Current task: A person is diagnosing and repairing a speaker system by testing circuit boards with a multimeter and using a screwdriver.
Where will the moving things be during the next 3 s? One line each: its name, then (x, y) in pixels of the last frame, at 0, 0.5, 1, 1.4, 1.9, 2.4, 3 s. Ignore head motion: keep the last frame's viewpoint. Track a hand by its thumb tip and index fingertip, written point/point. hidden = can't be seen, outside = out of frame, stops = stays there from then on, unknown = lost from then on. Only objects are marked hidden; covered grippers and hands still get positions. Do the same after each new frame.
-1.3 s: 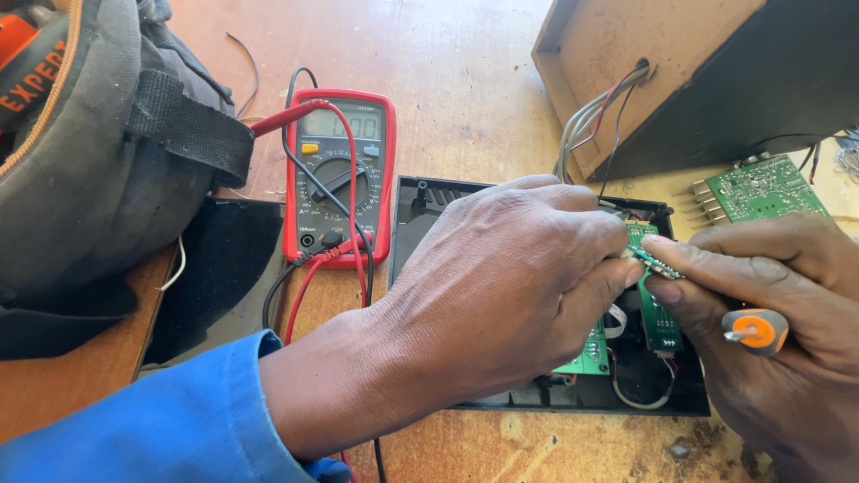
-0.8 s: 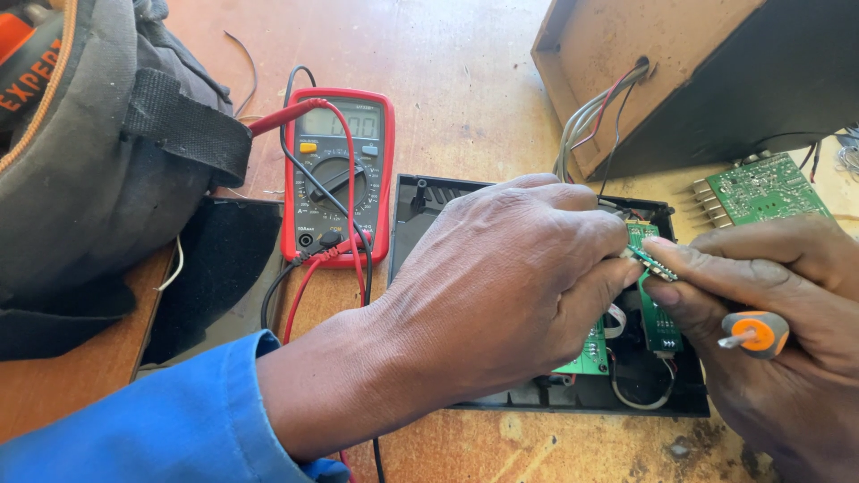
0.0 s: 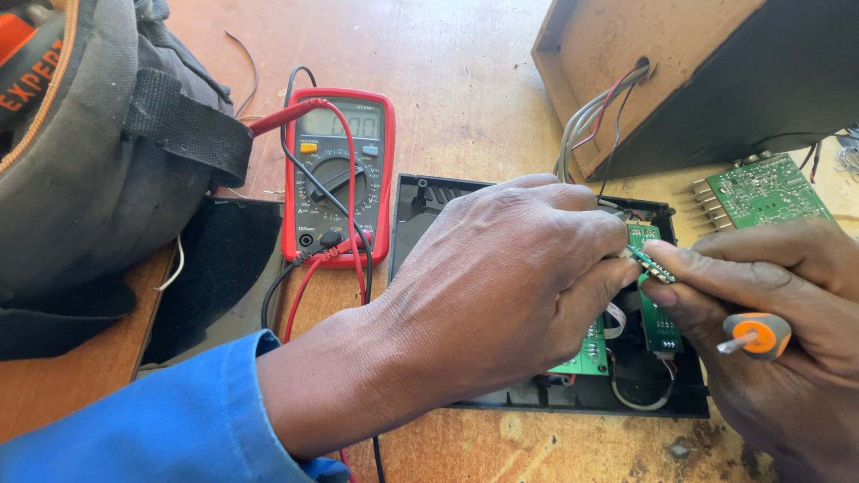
small green circuit board: (648, 263) (646, 268) (649, 282) (628, 273) (626, 289) (642, 299) (624, 300)
orange and grey screwdriver: (754, 337) (761, 354) (743, 372) (732, 378) (844, 295) (826, 265) (792, 303)
left hand: (634, 267)/(585, 280) (630, 274)/(584, 285) (643, 259)/(569, 292) (659, 274)/(573, 293) (601, 287)/(609, 290) (603, 306)/(636, 295) (640, 316)/(637, 281)
right hand: (658, 280)/(664, 243) (663, 291)/(672, 253) (667, 310)/(673, 262) (651, 315)/(664, 277) (716, 247)/(694, 240) (718, 252)/(682, 250) (654, 327)/(667, 280)

